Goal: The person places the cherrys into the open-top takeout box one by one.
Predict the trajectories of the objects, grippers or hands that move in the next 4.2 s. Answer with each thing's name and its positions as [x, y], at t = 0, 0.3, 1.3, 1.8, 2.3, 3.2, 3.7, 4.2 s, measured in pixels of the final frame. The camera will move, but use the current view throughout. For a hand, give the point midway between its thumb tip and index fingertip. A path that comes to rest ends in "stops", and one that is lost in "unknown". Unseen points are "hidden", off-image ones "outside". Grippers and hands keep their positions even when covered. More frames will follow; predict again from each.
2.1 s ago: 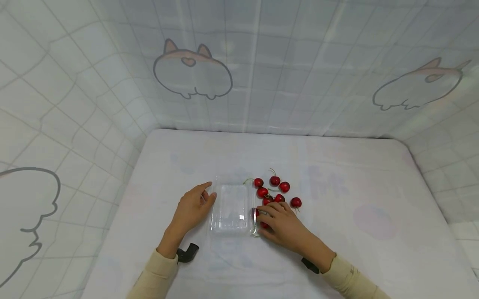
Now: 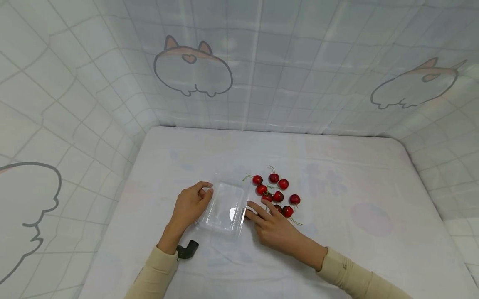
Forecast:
red cherry: [252, 218] [251, 217] [256, 211] [252, 181] [232, 185] [228, 196] stops
red cherry: hidden hidden [260, 227] [250, 201] [229, 203] [232, 212] stops
right hand: [255, 227] [249, 228] [249, 216] [243, 187] [223, 190] [218, 199] [235, 181] [267, 189]

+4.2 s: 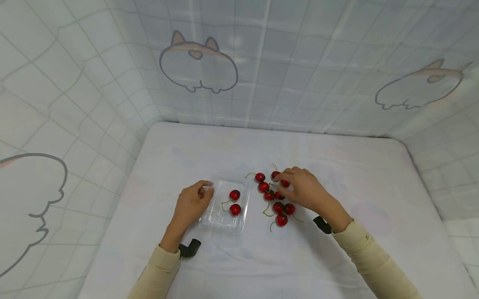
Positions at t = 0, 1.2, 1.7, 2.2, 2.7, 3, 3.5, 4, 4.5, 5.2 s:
red cherry: [280, 195] [282, 193] [286, 186] [283, 179] [271, 177] [254, 178] [234, 183] [226, 188] [221, 196] [221, 196]
red cherry: [285, 183] [286, 180] [289, 184] [279, 173] [266, 170] [250, 171] [228, 178] [223, 183] stops
right hand: [270, 187] [276, 196] [281, 188] [277, 182] [264, 179] [248, 181] [226, 186] [218, 191] [218, 198] [245, 180]

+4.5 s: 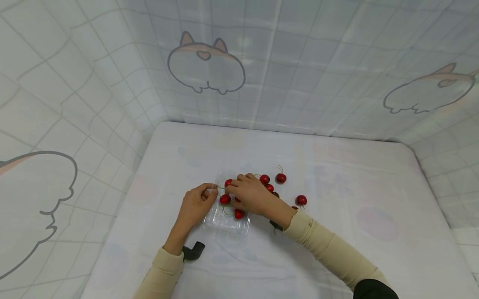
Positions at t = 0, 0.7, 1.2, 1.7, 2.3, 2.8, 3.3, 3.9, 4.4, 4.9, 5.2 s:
red cherry: [274, 198] [274, 198] [274, 198] [274, 198] [275, 197] [274, 197] [275, 197] [276, 195] [262, 188] [236, 183] [228, 187]
red cherry: [283, 210] [283, 210] [283, 210] [283, 210] [286, 209] [287, 207] [288, 205] [293, 193] [279, 184] [257, 182] [244, 181]
right hand: [223, 200] [251, 182] [267, 197] [270, 211] [270, 212] [273, 203] [278, 201] [279, 194] [265, 185] [237, 180] [229, 184]

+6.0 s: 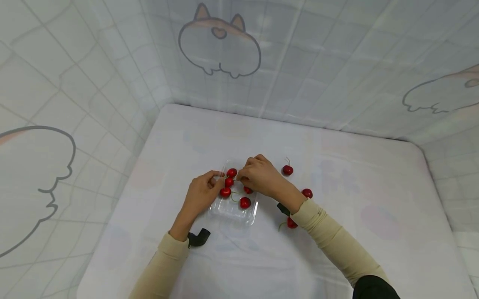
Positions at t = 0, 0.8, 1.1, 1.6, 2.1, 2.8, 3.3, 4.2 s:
red cherry: [304, 205] [304, 205] [304, 205] [304, 205] [304, 205] [304, 204] [304, 203] [306, 191]
right hand: [234, 181] [249, 177] [271, 172] [293, 188] [297, 204] [294, 207] [294, 206] [298, 195]

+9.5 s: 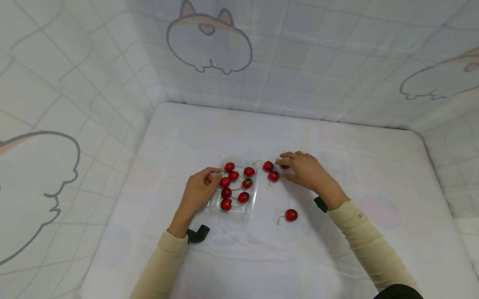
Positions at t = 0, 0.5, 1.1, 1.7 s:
red cherry: [284, 165] [285, 166] [287, 164] [275, 166]
right hand: [276, 171] [278, 170] [278, 167] [266, 170]

